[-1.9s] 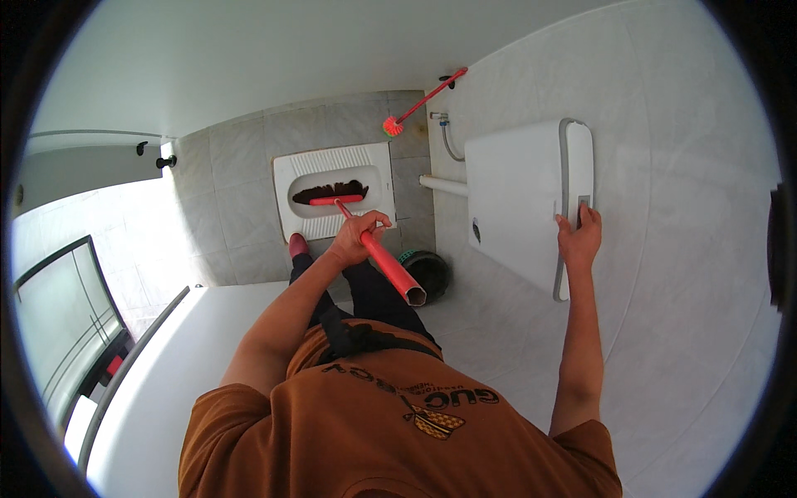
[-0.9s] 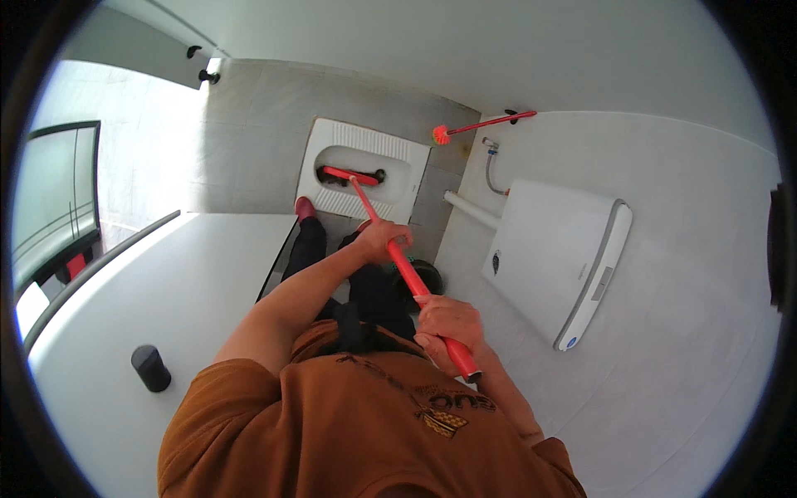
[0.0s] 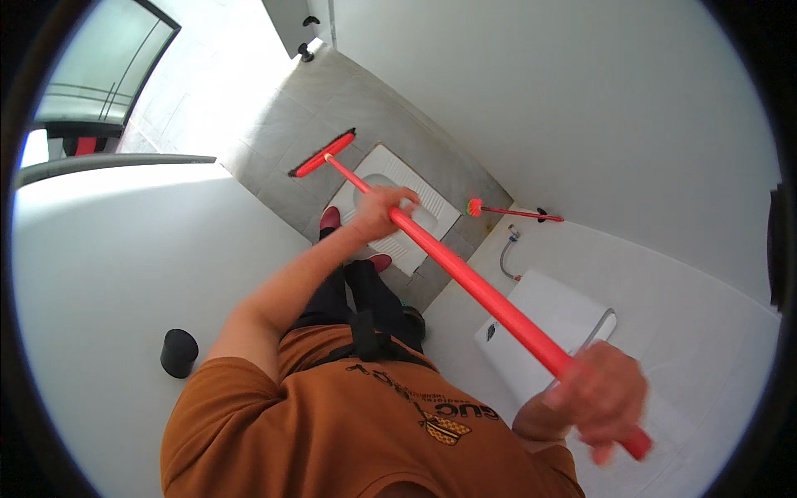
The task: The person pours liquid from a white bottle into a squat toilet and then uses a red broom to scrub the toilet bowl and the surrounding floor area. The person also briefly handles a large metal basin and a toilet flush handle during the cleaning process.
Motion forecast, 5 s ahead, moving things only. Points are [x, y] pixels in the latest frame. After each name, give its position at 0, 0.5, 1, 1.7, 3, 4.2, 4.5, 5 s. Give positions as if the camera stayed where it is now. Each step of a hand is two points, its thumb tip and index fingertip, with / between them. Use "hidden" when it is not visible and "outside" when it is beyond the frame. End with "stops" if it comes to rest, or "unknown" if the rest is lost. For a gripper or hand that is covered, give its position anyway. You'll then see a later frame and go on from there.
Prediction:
red broom: [401, 219] [339, 191] [349, 182] [307, 134] [380, 221] [361, 283] [387, 271] [410, 234]
left hand: [411, 209]/[413, 201] [366, 191]/[367, 179] [390, 188]/[395, 179] [353, 146]/[358, 136] [426, 236]/[428, 232] [375, 262]/[376, 260] [422, 280]/[423, 276] [405, 235]/[412, 201]
right hand: [589, 453]/[581, 432] [454, 381]/[473, 377] [445, 378]/[477, 363] [351, 220]/[371, 229] [470, 404]/[488, 391] [428, 402]/[443, 399] [468, 424]/[483, 421] [531, 353]/[526, 367]

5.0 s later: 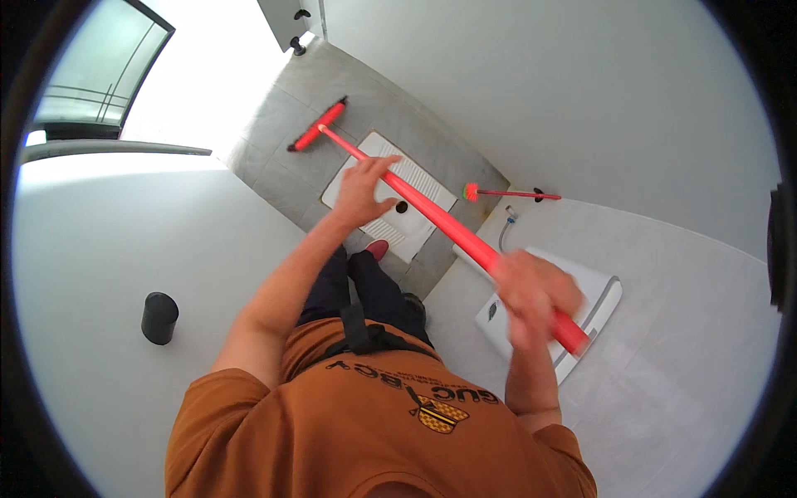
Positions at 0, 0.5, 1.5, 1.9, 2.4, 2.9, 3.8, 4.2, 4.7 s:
red broom: [394, 182] [459, 231] [472, 259] [473, 256] [485, 236] [402, 158] [189, 95] [220, 10] [141, 5]
left hand: [395, 199]/[400, 163] [427, 245]/[441, 210] [480, 297]/[486, 295] [475, 293]/[481, 291] [383, 213]/[390, 184] [321, 198]/[302, 165] [238, 102]/[237, 98] [278, 31]/[281, 27] [189, 15]/[191, 12]
right hand: [528, 287]/[525, 307] [575, 334]/[566, 354] [600, 381]/[591, 393] [587, 374]/[575, 385] [666, 410]/[644, 405] [669, 415]/[642, 380] [154, 52]/[174, 48] outside unknown

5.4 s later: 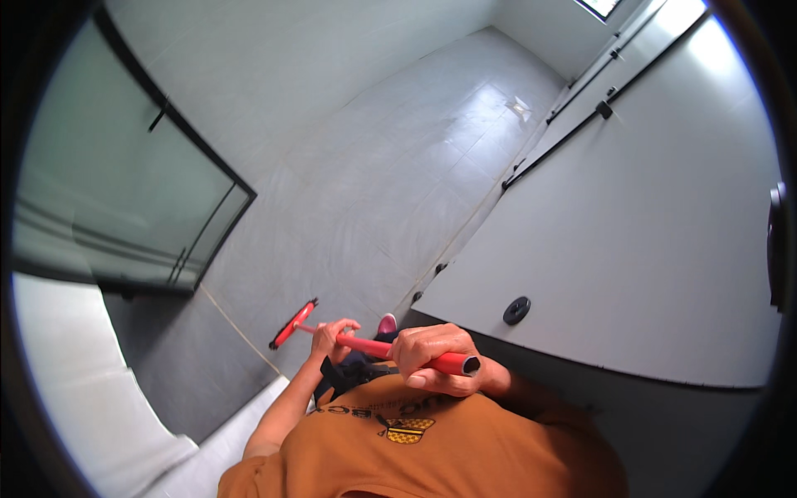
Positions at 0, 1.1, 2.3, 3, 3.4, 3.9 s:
red broom: [347, 341] [445, 116] [504, 79] [526, 75] [526, 71] [519, 73]
left hand: [353, 334]/[355, 330] [450, 158]/[451, 154] [502, 115]/[506, 114] [520, 94]/[523, 93] [522, 91]/[525, 91] [509, 92]/[512, 93]
right hand: [409, 383]/[418, 380] [452, 133]/[452, 137] [531, 66]/[532, 68] [529, 65]/[532, 65] stops

